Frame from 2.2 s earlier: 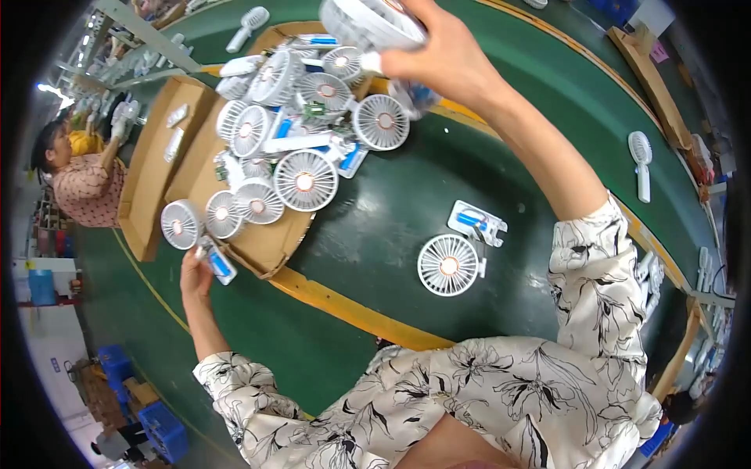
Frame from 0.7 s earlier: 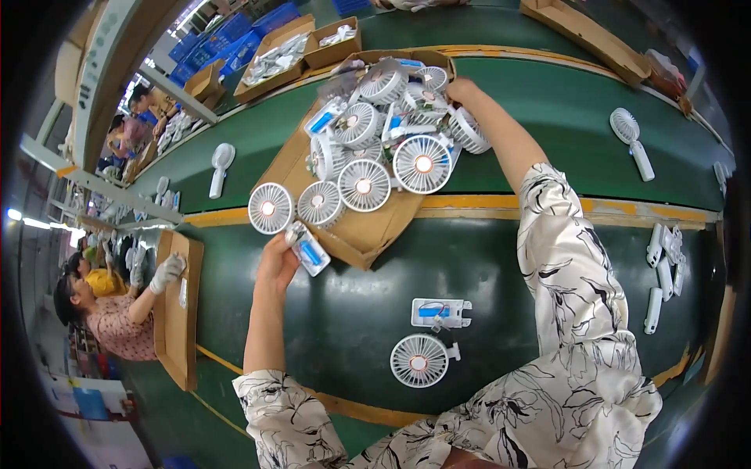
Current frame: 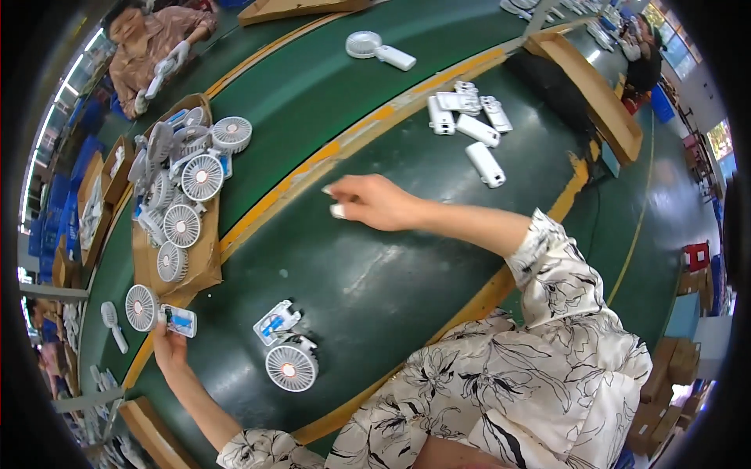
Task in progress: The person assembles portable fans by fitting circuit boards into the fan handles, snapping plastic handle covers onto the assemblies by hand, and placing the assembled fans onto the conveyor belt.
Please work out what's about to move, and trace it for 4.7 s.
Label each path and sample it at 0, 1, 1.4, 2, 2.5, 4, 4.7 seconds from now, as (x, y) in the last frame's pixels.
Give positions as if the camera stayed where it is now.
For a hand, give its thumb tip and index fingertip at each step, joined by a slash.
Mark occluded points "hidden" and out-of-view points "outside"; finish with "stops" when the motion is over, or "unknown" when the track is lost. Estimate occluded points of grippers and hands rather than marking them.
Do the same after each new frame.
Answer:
white handheld fan: (160, 314) (417, 223) (405, 237) (378, 264) (366, 265) (367, 259) (371, 260)
white plastic handle cover: (485, 164) (429, 184) (426, 189) (431, 218) (403, 278) stops
left hand: (163, 314)/(165, 307) (390, 259)/(396, 252) (394, 265)/(399, 258) (396, 267)/(402, 259) (375, 259)/(397, 253) (386, 262)/(394, 252) (400, 269)/(398, 253)
right hand: (338, 205)/(337, 193) (445, 196)/(439, 174) (450, 201)/(434, 175) (449, 230)/(444, 197) (436, 291)/(421, 256) (414, 285)/(416, 275) (412, 287)/(404, 280)

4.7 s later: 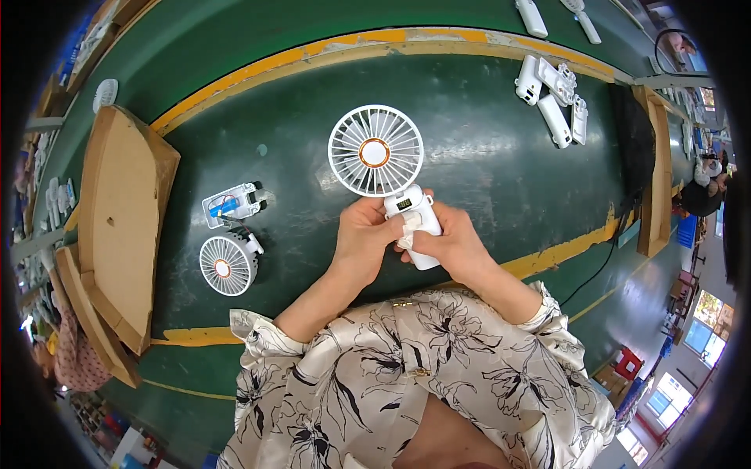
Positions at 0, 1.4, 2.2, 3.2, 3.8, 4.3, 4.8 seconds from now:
white handheld fan: (395, 190) outside stops
white handheld fan: (231, 240) (231, 240) (233, 241) (308, 201) (378, 192) (378, 200) (333, 173)
white plastic handle cover: (415, 229) (541, 9) stops
shallow brown cardboard tray: (122, 225) (121, 238) (134, 304) (137, 295) stops
left hand: (406, 209)/(412, 188) (173, 294)/(154, 278) (161, 271)/(155, 270) (284, 233)/(266, 204) (362, 215)/(364, 207) (384, 220)/(389, 206) (331, 172)/(350, 178)
right hand: (407, 237)/(401, 222) (353, 90)/(352, 45) (237, 296)/(202, 263) (355, 213)/(357, 147) (423, 109)/(404, 108) (391, 115)/(385, 121) (398, 213)/(387, 194)

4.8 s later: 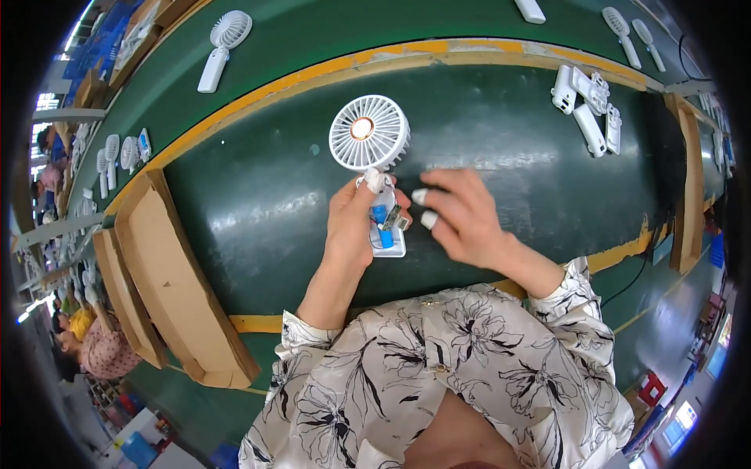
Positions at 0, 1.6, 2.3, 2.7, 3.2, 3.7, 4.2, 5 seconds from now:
white handheld fan: (375, 176) (403, 183) (406, 185) (413, 183) (416, 181) (420, 181) (423, 183) (428, 182)
left hand: (375, 175)/(392, 181) (393, 192)/(415, 184) (393, 181)/(412, 179) (390, 175)/(416, 169) (388, 177)/(417, 170) (393, 181)/(421, 178) (399, 187)/(421, 188) (403, 191)/(423, 198)
right hand: (437, 215)/(426, 196) (429, 228)/(429, 219) (438, 201)/(433, 193) (441, 184)/(430, 180) (439, 184)/(430, 180) (440, 198)/(437, 190) (441, 204)/(436, 196) (442, 208)/(439, 198)

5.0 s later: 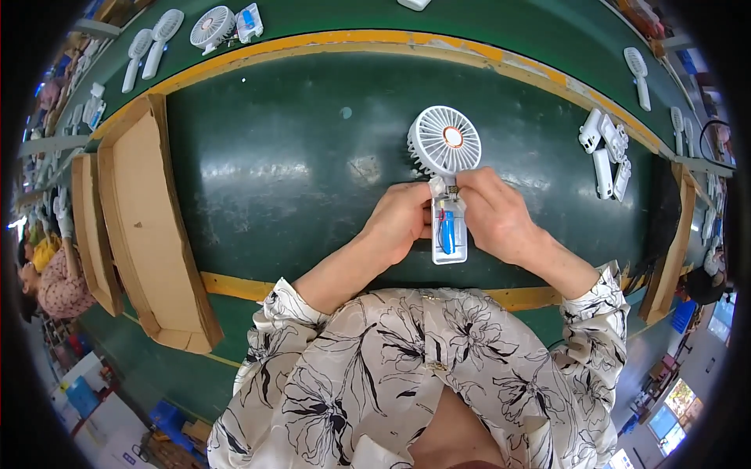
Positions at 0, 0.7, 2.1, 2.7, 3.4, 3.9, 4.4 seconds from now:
white handheld fan: (224, 27) (224, 27) (224, 27) (224, 27) (224, 27) outside (120, 174)
left hand: (435, 180)/(451, 193) (442, 199)/(450, 196) (445, 221)/(457, 202) (446, 192)/(456, 189) (436, 188)/(444, 184) (444, 192)/(454, 189) (456, 212)/(470, 182)
right hand: (468, 208)/(469, 197) (464, 219)/(463, 203) (468, 220)/(472, 210) (469, 208)/(475, 204) (459, 152)/(461, 148) (348, 24)/(344, 10) (117, 162)/(111, 154)

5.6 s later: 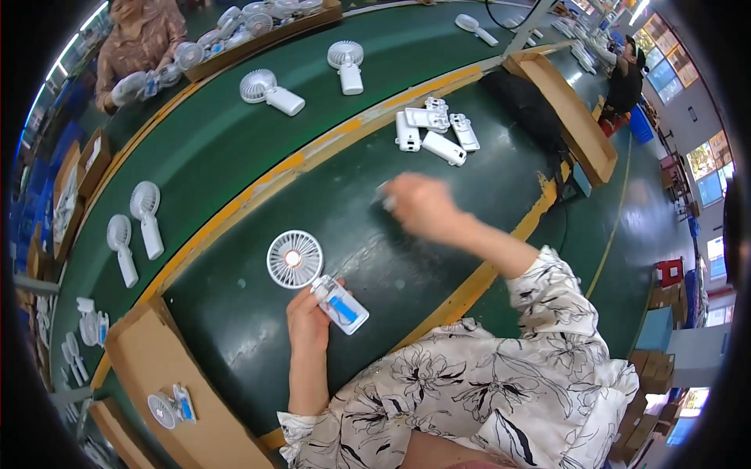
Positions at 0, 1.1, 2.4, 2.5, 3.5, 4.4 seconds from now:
white handheld fan: (317, 283) (287, 301) (279, 310) (279, 310) (283, 292) (289, 298)
white plastic handle cover: (426, 118) (371, 272) (336, 315) (336, 315) (327, 308) (323, 313)
left hand: (320, 291)/(328, 280) (326, 302)/(334, 291) (310, 299)/(336, 288) (310, 299)/(336, 288) (323, 301)/(329, 284) (340, 310)/(334, 286)
right hand: (400, 202)/(387, 192) (390, 266)/(381, 245) (369, 324)/(354, 295) (369, 324)/(355, 294) (347, 320)/(345, 306) (350, 324)/(343, 314)

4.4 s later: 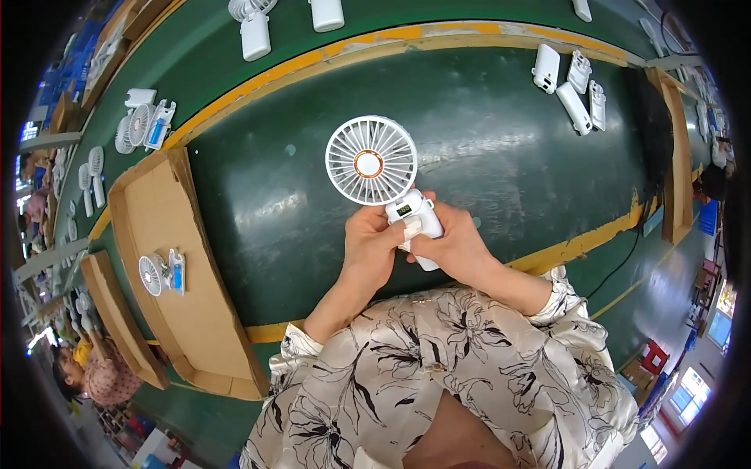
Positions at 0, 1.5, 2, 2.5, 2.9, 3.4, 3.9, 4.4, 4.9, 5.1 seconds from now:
white handheld fan: (395, 197) outside stops
white plastic handle cover: (417, 230) outside stops
white handheld fan: (150, 124) (151, 105) (151, 110) (301, 156) (305, 160) (323, 155) (319, 184) (410, 191) (429, 188) (452, 188)
left hand: (413, 221)/(414, 188) (195, 103)/(178, 91) (215, 83)/(211, 76) (314, 194)/(316, 178) (285, 180)/(269, 156) (308, 151)/(299, 120) (266, 169)/(256, 156) (344, 197)/(321, 174) (374, 207)/(353, 185) (386, 208)/(376, 186)
right hand: (412, 240)/(407, 223) (436, 180)/(435, 147) (439, 193)/(437, 162) (444, 137)/(449, 106) (374, 152)/(382, 89) (381, 138)/(399, 84) (396, 156)/(400, 95) (430, 124)/(434, 74) (432, 112)/(426, 81) (434, 103)/(422, 92)

